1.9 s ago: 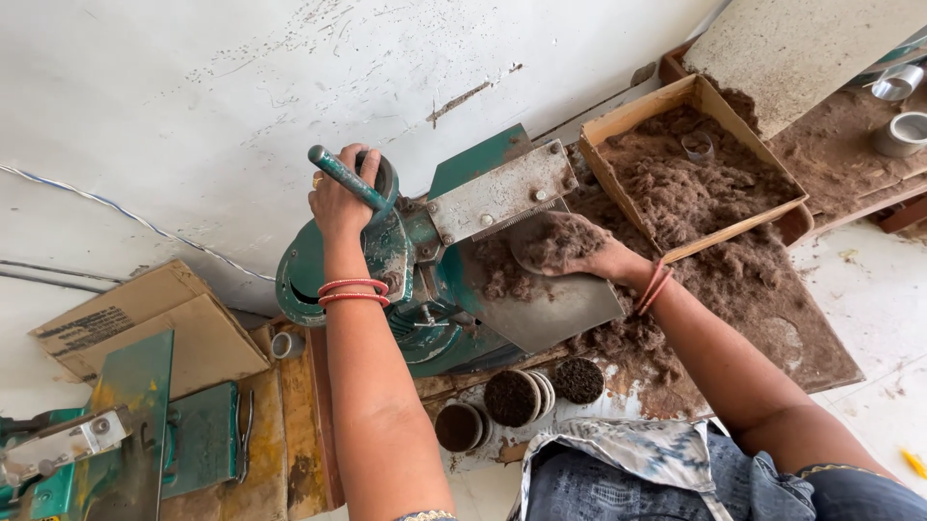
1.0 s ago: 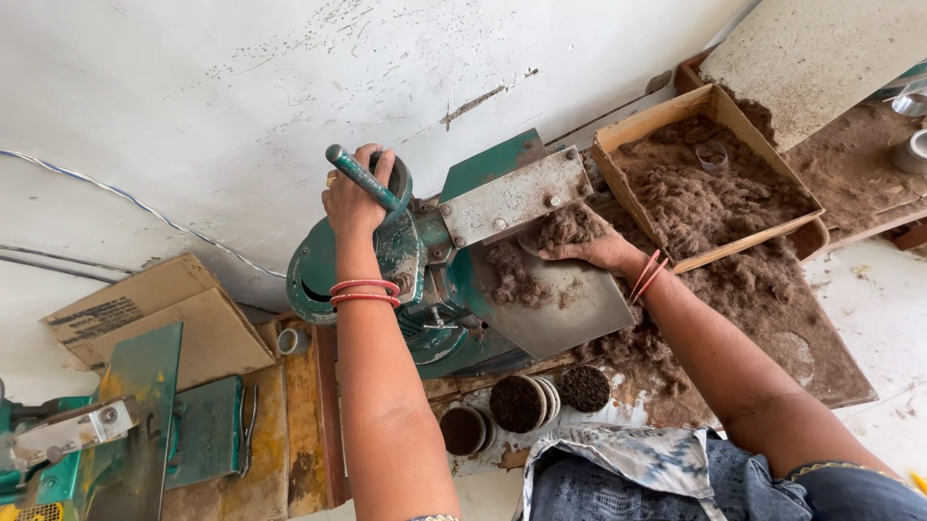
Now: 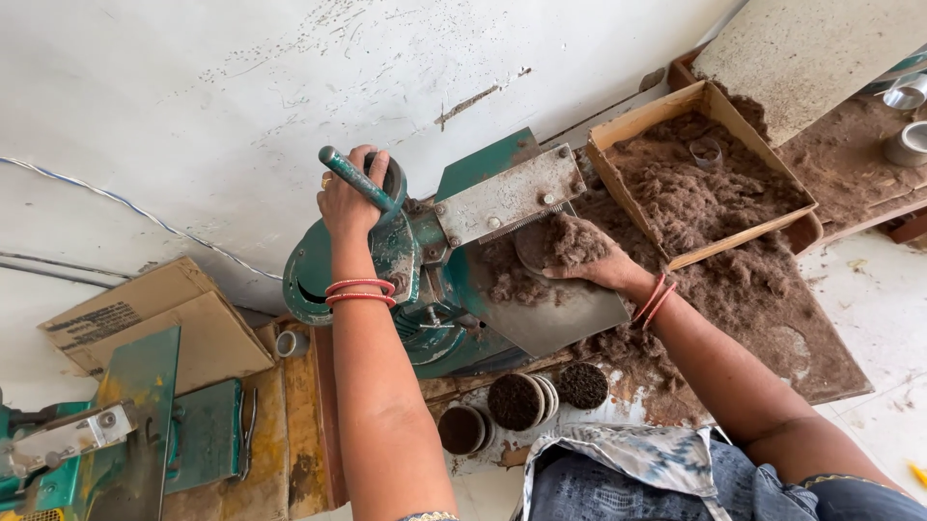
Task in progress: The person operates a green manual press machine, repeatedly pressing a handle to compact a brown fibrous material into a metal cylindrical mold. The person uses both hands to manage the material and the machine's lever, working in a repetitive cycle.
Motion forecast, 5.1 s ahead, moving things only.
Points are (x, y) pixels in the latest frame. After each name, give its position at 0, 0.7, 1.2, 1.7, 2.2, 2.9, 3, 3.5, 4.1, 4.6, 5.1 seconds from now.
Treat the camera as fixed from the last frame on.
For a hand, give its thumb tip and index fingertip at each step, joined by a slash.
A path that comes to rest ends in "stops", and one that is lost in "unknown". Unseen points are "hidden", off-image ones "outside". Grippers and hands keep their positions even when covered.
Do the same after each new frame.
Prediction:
metal cylindrical mold filled with brown fiber: (543, 246) (536, 229) (547, 256) (539, 243) (537, 229) (541, 246) (538, 242) (537, 229) (561, 261) (552, 253) (541, 228)
clump of brown fiber: (575, 242) (563, 218) (590, 247) (572, 233) (562, 218) (576, 238) (573, 234) (564, 215) (650, 242) hidden hidden
right hand: (552, 276)/(563, 217) (540, 239)/(538, 202) (569, 287)/(565, 232) (546, 265)/(555, 213) (535, 244)/(535, 206) (550, 274)/(559, 225) (547, 269)/(555, 221) (538, 233)/(529, 209) (636, 256)/(633, 212) (555, 287)/(566, 221) (536, 252)/(553, 211)

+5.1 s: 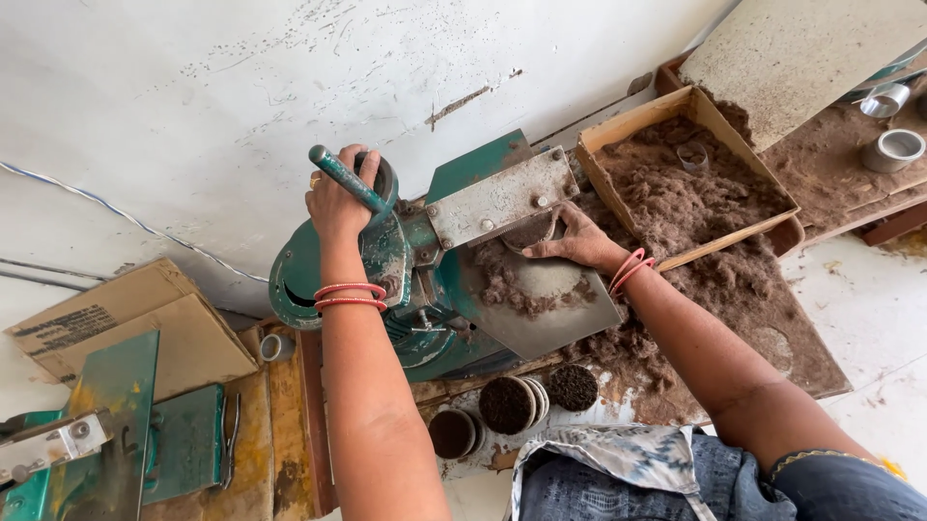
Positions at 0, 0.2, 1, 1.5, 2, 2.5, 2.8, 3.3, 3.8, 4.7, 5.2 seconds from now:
metal cylindrical mold filled with brown fiber: (533, 230) (530, 226) (537, 249) (529, 233) (536, 248) (531, 241) (526, 232) (534, 246) (534, 244) (540, 256) (533, 243)
right hand: (529, 254)/(545, 213) (526, 239)/(528, 201) (543, 280)/(547, 220) (533, 247)/(537, 207) (549, 279)/(549, 217) (539, 266)/(554, 210) (529, 249)/(534, 208) (546, 278)/(548, 217) (540, 273)/(548, 218) (555, 284)/(553, 226) (540, 268)/(549, 215)

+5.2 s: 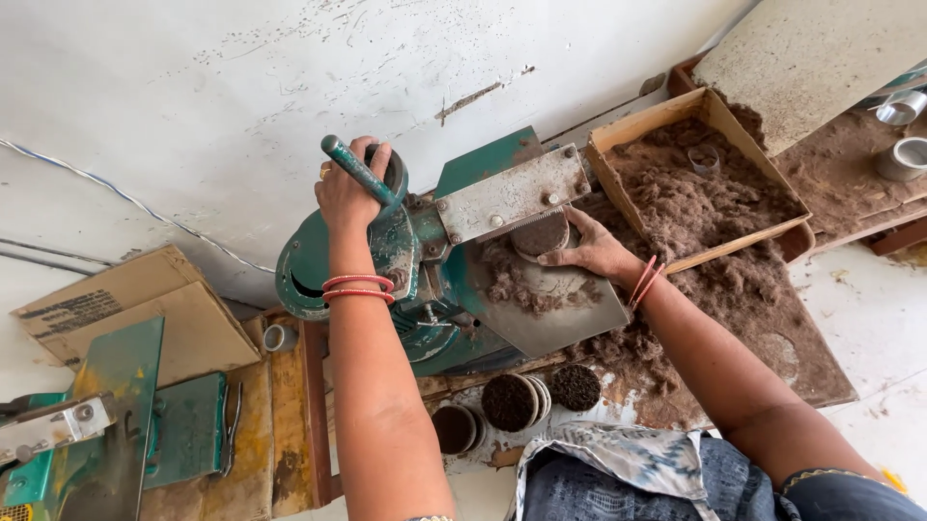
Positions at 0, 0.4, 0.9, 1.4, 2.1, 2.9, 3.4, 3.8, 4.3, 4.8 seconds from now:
metal cylindrical mold filled with brown fiber: (540, 236) (537, 223) (551, 254) (541, 235) (552, 247) (539, 224) (556, 258) (543, 238) (541, 223) (554, 253)
right hand: (547, 261)/(558, 208) (541, 228)/(539, 197) (571, 287)/(562, 224) (545, 256)/(562, 206) (564, 276)/(566, 216) (541, 232)/(541, 199) (572, 287)/(563, 226) (548, 266)/(557, 210) (540, 229)/(541, 193) (572, 288)/(566, 221)

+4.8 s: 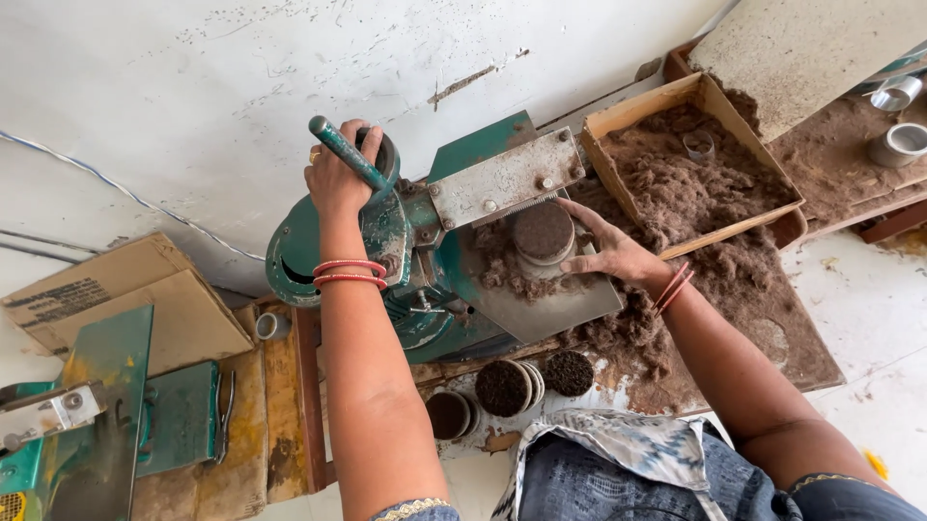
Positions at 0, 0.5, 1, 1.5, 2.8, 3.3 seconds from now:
metal cylindrical mold filled with brown fiber: (545, 237) (533, 217) (542, 228) (537, 225) (537, 224) (547, 228)
right hand: (563, 272)/(557, 205) (534, 233)/(539, 188) (550, 258)/(556, 197) (540, 251)/(544, 197) (540, 245)/(552, 194) (554, 254)/(557, 199)

